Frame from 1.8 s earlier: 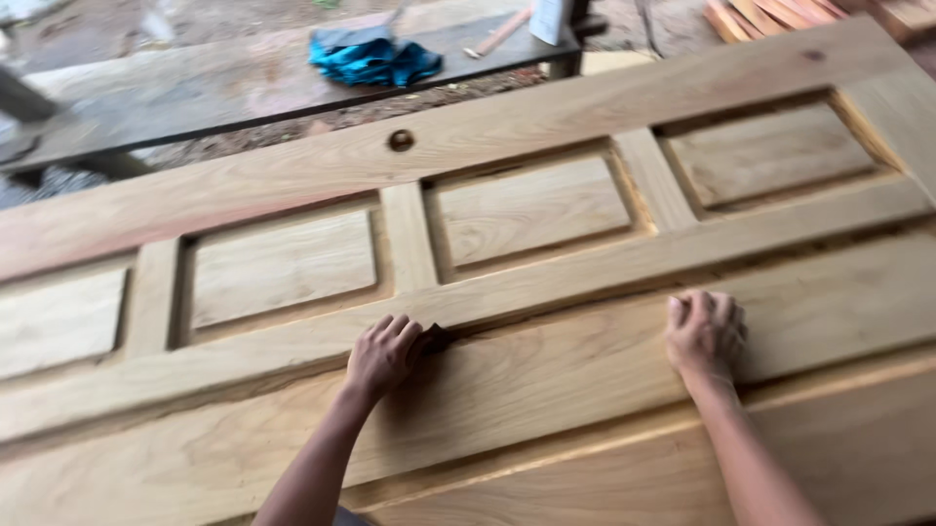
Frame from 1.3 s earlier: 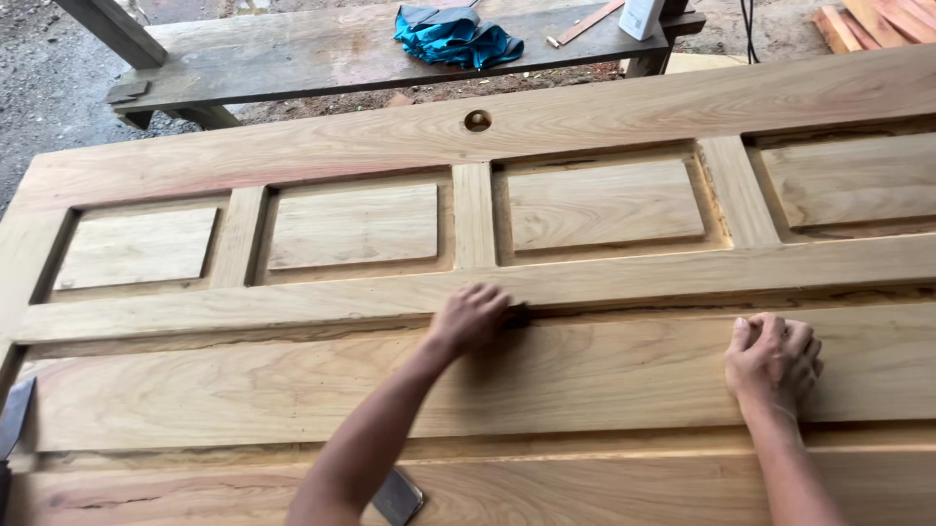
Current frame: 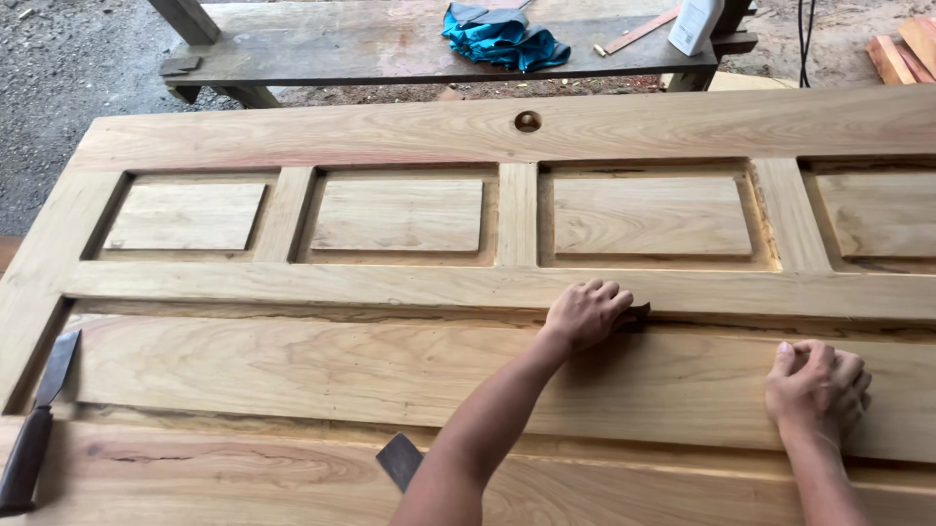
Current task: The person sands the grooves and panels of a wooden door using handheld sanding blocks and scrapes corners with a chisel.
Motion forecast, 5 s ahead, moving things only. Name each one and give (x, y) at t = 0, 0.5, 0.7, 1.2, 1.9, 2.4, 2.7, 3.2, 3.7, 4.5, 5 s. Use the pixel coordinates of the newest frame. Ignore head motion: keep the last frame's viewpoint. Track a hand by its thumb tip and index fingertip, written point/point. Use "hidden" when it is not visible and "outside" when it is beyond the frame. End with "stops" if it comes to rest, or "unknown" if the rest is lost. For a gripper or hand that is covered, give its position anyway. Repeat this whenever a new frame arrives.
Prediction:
dark folded sandpaper piece: (632, 316) (627, 317) (621, 319) (608, 314) (622, 318) (682, 321) (679, 323) (713, 322) (720, 322) (592, 320) (597, 316)
left hand: (629, 314)/(624, 300) (613, 310)/(612, 304) (602, 317)/(607, 307) (622, 319)/(591, 305) (624, 321)/(606, 309) (678, 323)/(673, 306) (673, 324)/(666, 311) (697, 318)/(709, 306) (713, 322)/(707, 313) (587, 320)/(577, 314) (592, 314)/(583, 311)
right hand: (787, 348)/(800, 352) (781, 346)/(795, 351) (776, 345)/(789, 355) (883, 422)/(915, 405) outside outside outside outside outside outside outside

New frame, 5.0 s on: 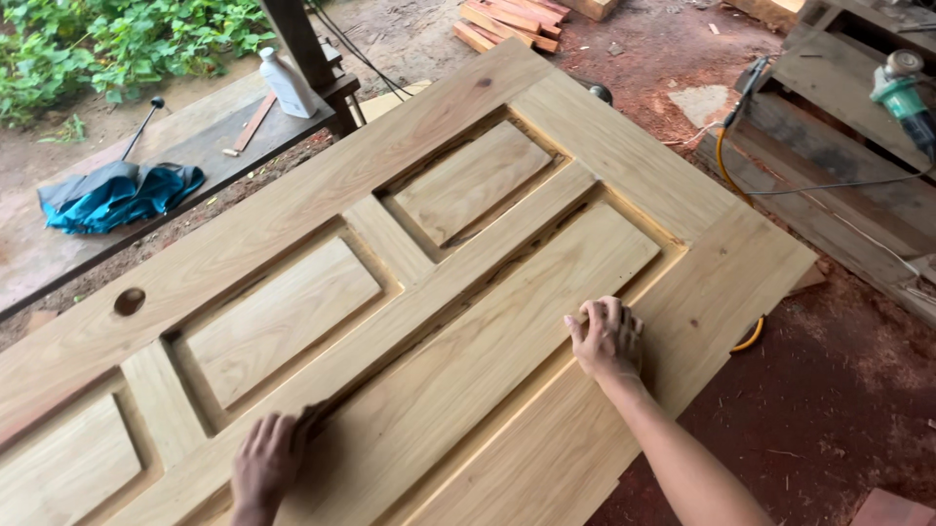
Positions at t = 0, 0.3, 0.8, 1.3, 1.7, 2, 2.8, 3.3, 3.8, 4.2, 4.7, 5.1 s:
dark folded sandpaper piece: (310, 421) (428, 338) (424, 336) (419, 337) (411, 343) (341, 405) (412, 344) (432, 332) (412, 349) (350, 399) (327, 421) (396, 363)
left hand: (304, 424)/(294, 428) (419, 343)/(417, 331) (413, 345)/(408, 338) (406, 338)/(404, 333) (392, 356)/(393, 338) (326, 409)/(320, 405) (399, 350)/(398, 340) (421, 342)/(420, 330) (397, 356)/(397, 344) (333, 409)/(332, 396) (318, 419)/(313, 413) (376, 372)/(376, 362)

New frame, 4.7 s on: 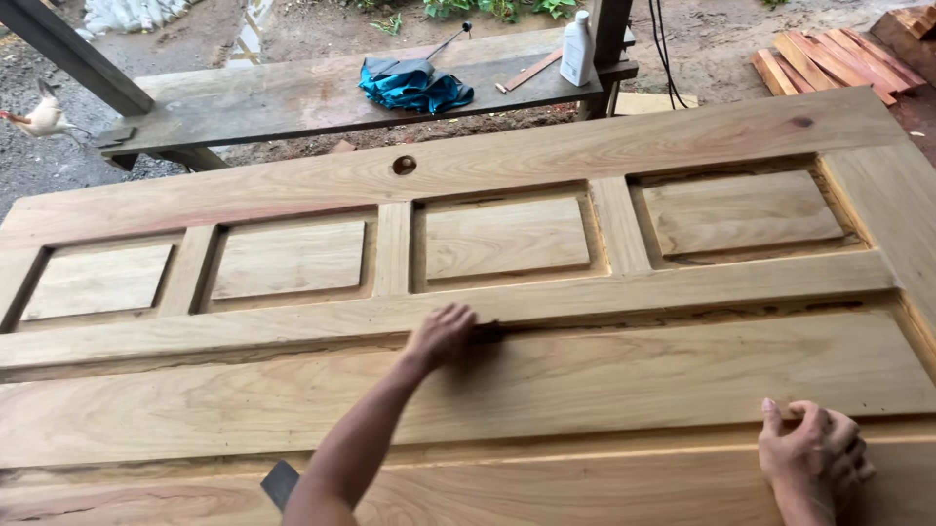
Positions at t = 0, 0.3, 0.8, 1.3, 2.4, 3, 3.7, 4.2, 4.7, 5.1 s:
dark folded sandpaper piece: (484, 333) (564, 326) (628, 323) (393, 337) (598, 313) (441, 323) (521, 317) (504, 320) (475, 323) (461, 321)
left hand: (479, 328)/(478, 321) (544, 322)/(548, 314) (605, 316)/(612, 306) (387, 334)/(384, 332) (403, 371)/(392, 364) stops
right hand: (769, 407)/(793, 419) (772, 401)/(797, 411) (781, 403)/(800, 414) (773, 398)/(778, 400) (603, 324)/(617, 309) (445, 323)/(452, 316) (521, 315)/(524, 312) (514, 321)/(519, 318) (483, 324)/(495, 322) (470, 321)/(483, 318)

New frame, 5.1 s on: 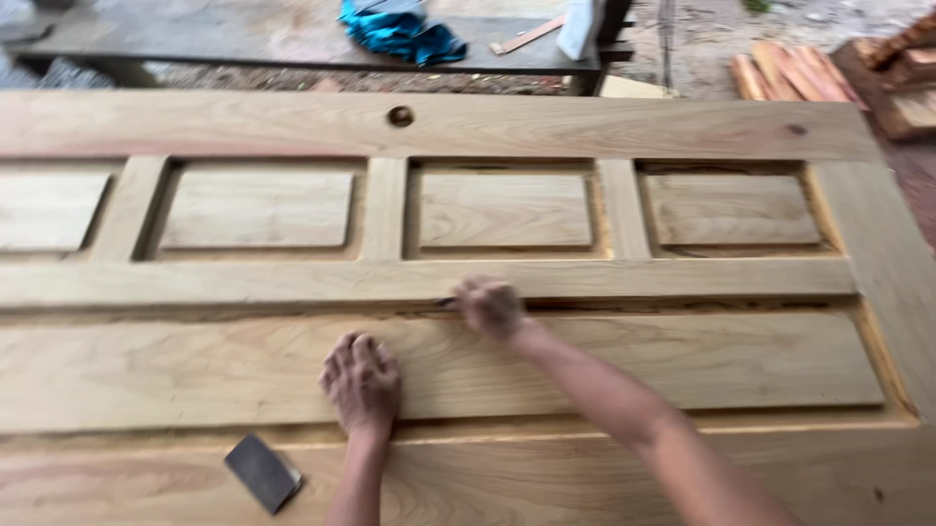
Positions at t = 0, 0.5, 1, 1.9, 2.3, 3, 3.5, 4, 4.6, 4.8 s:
dark folded sandpaper piece: (449, 302) (469, 302) (470, 311) (477, 311) (529, 314) (369, 308) (381, 308) (563, 303) (483, 302) (371, 304)
left hand: (383, 351)/(372, 343) (382, 353)/(370, 343) (383, 352)/(370, 346) (385, 352)/(372, 345) (381, 356)/(366, 349) (381, 355)/(368, 349) (384, 356)/(368, 347) (382, 360)/(375, 347) (257, 394)/(241, 380) (175, 385)/(142, 383)
right hand: (460, 303)/(472, 302) (474, 301)/(482, 302) (477, 307)/(491, 305) (484, 306)/(490, 305) (511, 309)/(528, 310) (383, 312)/(396, 306) (388, 310)/(409, 304) (562, 299)/(582, 307) (473, 300)/(484, 296) (375, 302)/(379, 298)

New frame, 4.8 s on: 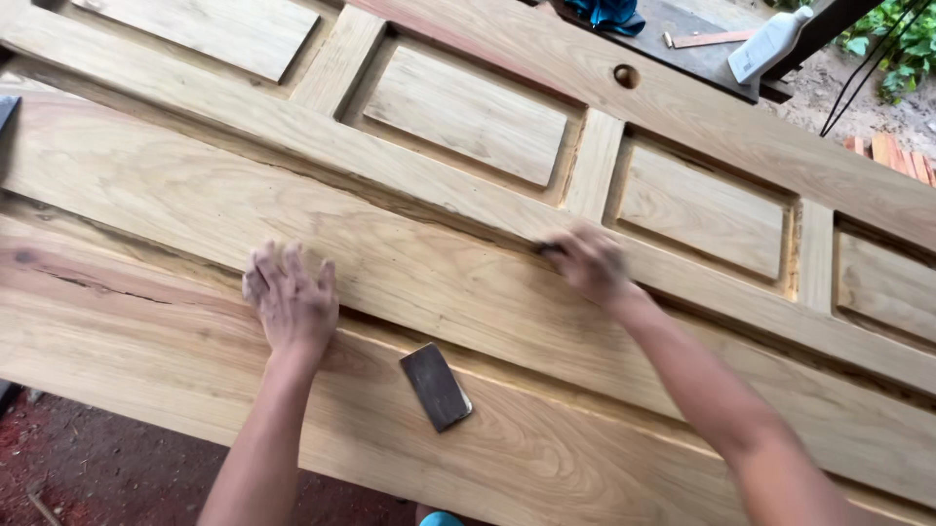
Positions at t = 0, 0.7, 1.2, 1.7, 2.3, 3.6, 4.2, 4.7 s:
dark folded sandpaper piece: (547, 248) (474, 236) (493, 238) (465, 227) (541, 262) (408, 203) (459, 219) (286, 162)
left hand: (333, 261)/(298, 246) (302, 225)/(260, 221) (305, 220)/(261, 213) (309, 223)/(264, 209) (312, 225)/(269, 207) (317, 225)/(279, 205) (320, 223)/(290, 205) (315, 226)/(290, 209)
right hand: (552, 248)/(560, 245) (480, 248)/(490, 242) (504, 245)/(512, 243) (464, 220)/(484, 232) (518, 248)/(542, 262) (416, 202)/(431, 208) (465, 216)/(472, 223) (291, 161)/(307, 157)

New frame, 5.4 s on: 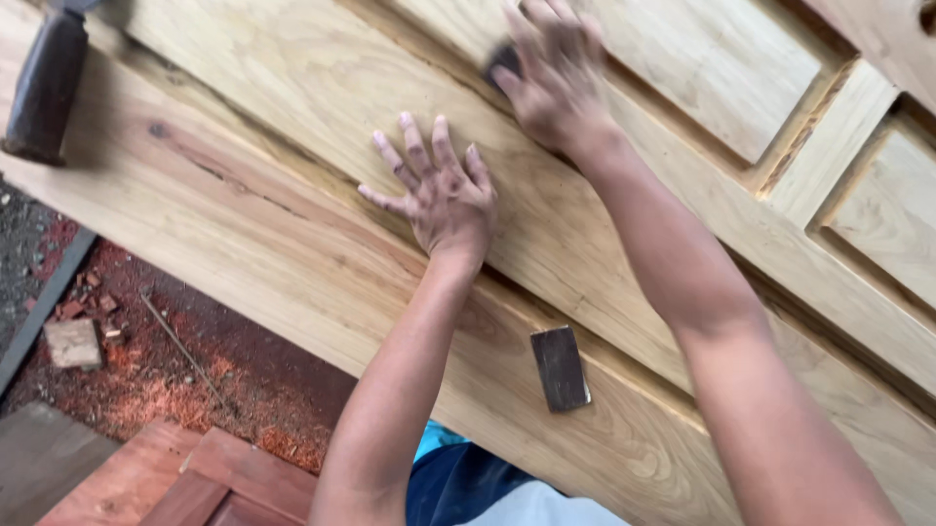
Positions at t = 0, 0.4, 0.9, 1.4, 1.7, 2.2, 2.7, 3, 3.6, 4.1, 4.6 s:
dark folded sandpaper piece: (502, 64) (623, 161) (659, 198) (642, 196) (487, 74) (650, 215) (679, 239) (740, 277) (648, 204) (624, 167) (577, 144)
right hand: (509, 84)/(519, 23) (601, 166)/(619, 115) (623, 194)/(650, 178) (607, 180)/(636, 169) (483, 82)/(511, 59) (641, 199)/(668, 202) (677, 215)/(698, 216) (702, 254)/(734, 252) (639, 200)/(669, 192) (618, 173)/(650, 169) (579, 147)/(606, 144)

